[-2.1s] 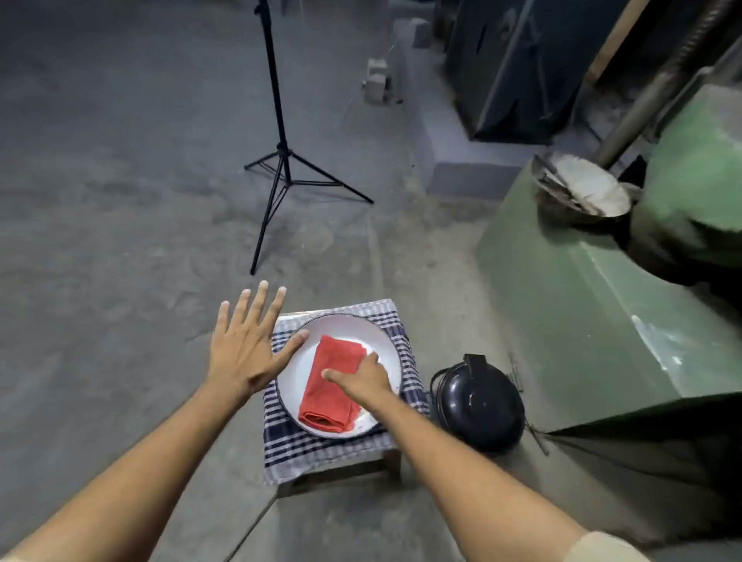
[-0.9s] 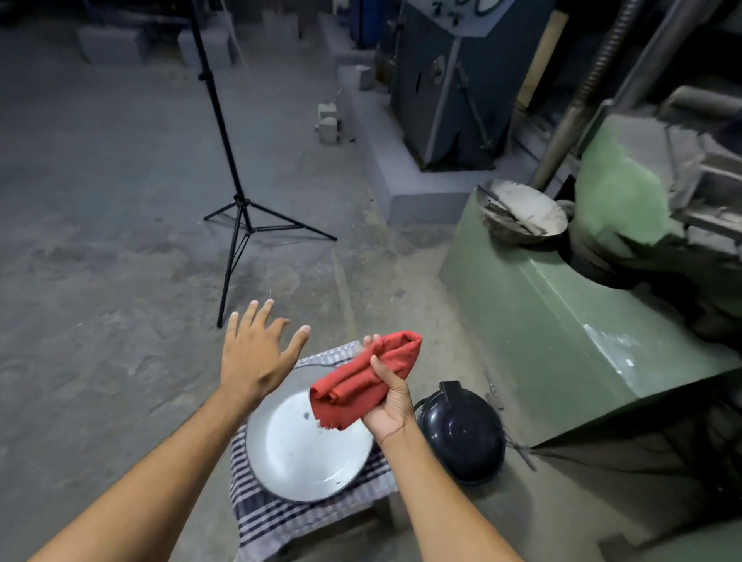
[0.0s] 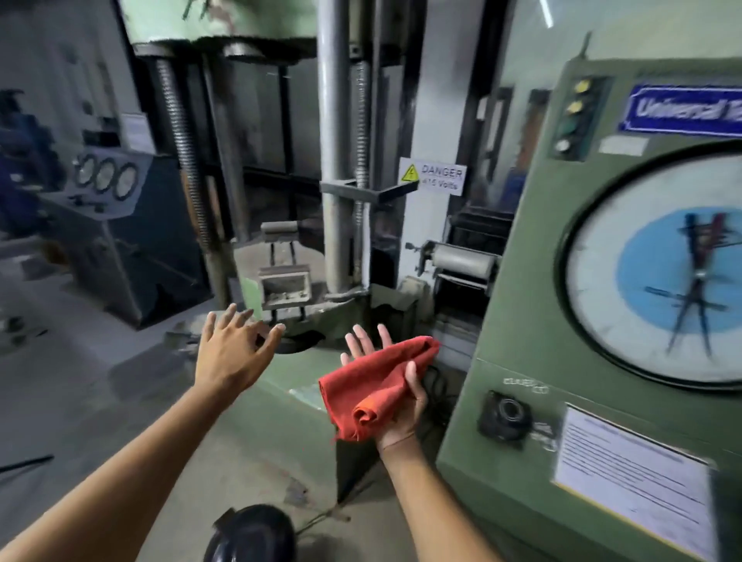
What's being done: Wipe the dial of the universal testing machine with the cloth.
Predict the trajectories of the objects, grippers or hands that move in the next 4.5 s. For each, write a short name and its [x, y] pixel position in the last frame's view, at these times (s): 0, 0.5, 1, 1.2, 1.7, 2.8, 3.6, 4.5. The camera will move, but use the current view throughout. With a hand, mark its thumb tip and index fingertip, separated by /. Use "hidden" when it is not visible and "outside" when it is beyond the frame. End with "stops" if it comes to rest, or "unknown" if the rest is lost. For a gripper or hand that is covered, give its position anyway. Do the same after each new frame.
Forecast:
red cloth: [373, 387] [679, 349] outside outside outside outside outside outside
left hand: [293, 326]/[280, 332] [569, 289]/[528, 262] [693, 265]/[654, 228] [682, 236]/[654, 201] [647, 223]/[636, 185] [641, 222]/[641, 182] [646, 222]/[637, 184] [648, 223]/[637, 185]
right hand: [404, 353]/[386, 336] [728, 320]/[650, 291] outside outside outside [714, 236]/[733, 203] [727, 219]/outside [718, 185]/outside

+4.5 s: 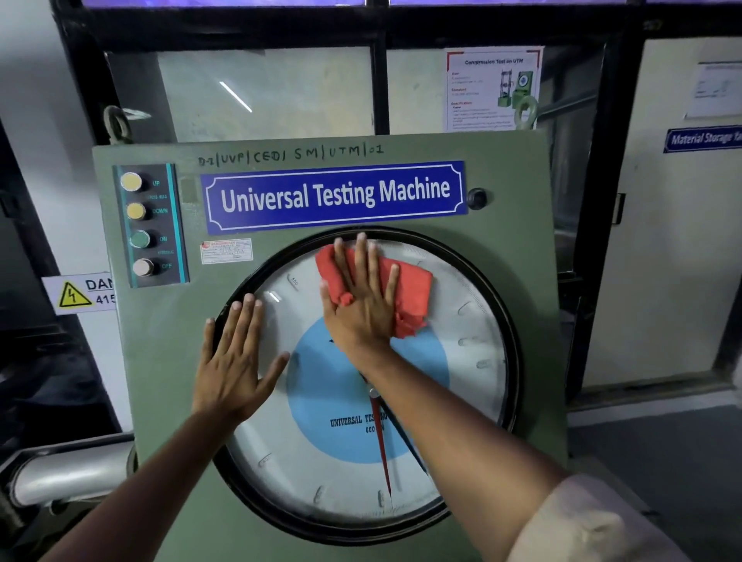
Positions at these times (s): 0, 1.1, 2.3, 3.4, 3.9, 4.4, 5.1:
red cloth: [380, 287] [382, 332] [332, 294] [458, 289] [475, 345] [487, 352] [449, 259]
left hand: [281, 352]/[251, 303] [308, 323]/[280, 275] [274, 355]/[246, 314] [300, 331]/[259, 286] [301, 330]/[263, 283] [298, 335]/[260, 287] [292, 332]/[254, 285]
right hand: [331, 284]/[348, 242] [338, 338]/[344, 299] [297, 325]/[280, 283] [419, 277]/[439, 245] [425, 318]/[451, 286] [451, 333]/[477, 306] [406, 234]/[435, 206]

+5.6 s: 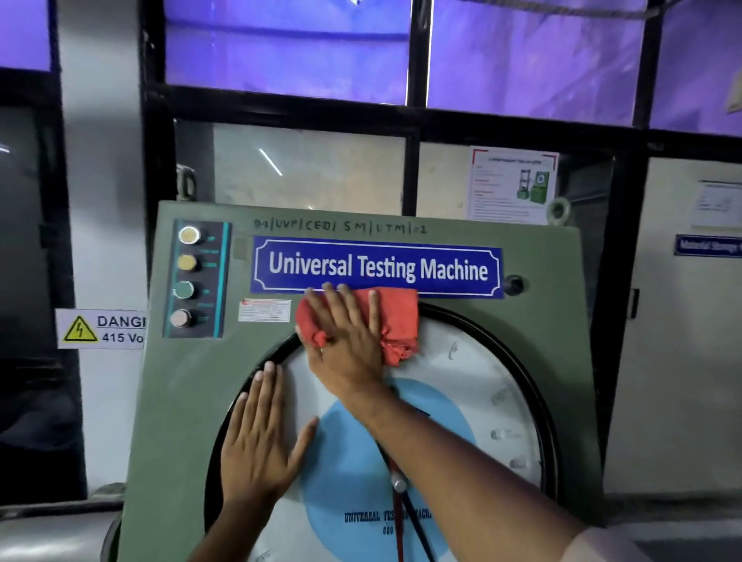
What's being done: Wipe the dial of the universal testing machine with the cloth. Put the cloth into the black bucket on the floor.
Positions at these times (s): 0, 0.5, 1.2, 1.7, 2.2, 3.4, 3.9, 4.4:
red cloth: [362, 324] [403, 314] [534, 444] [438, 384] [497, 420] outside hidden hidden
left hand: [306, 418]/[270, 370] [310, 414]/[274, 367] [346, 379]/[321, 329] [331, 391]/[300, 343] [324, 404]/[297, 351] unknown
right hand: [307, 331]/[314, 290] [355, 317]/[365, 275] [486, 416]/[513, 388] [383, 377]/[404, 336] [450, 396]/[471, 365] outside unknown

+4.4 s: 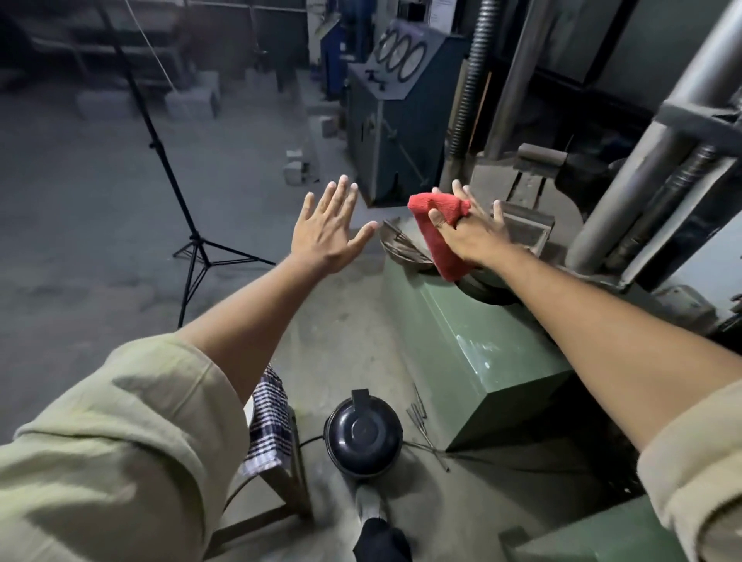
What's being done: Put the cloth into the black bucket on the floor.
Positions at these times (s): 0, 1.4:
red cloth: [441, 232] [364, 406]
left hand: [373, 222]/[351, 184] [336, 389]/[322, 373]
right hand: [431, 211]/[437, 189] [360, 414]/[374, 377]

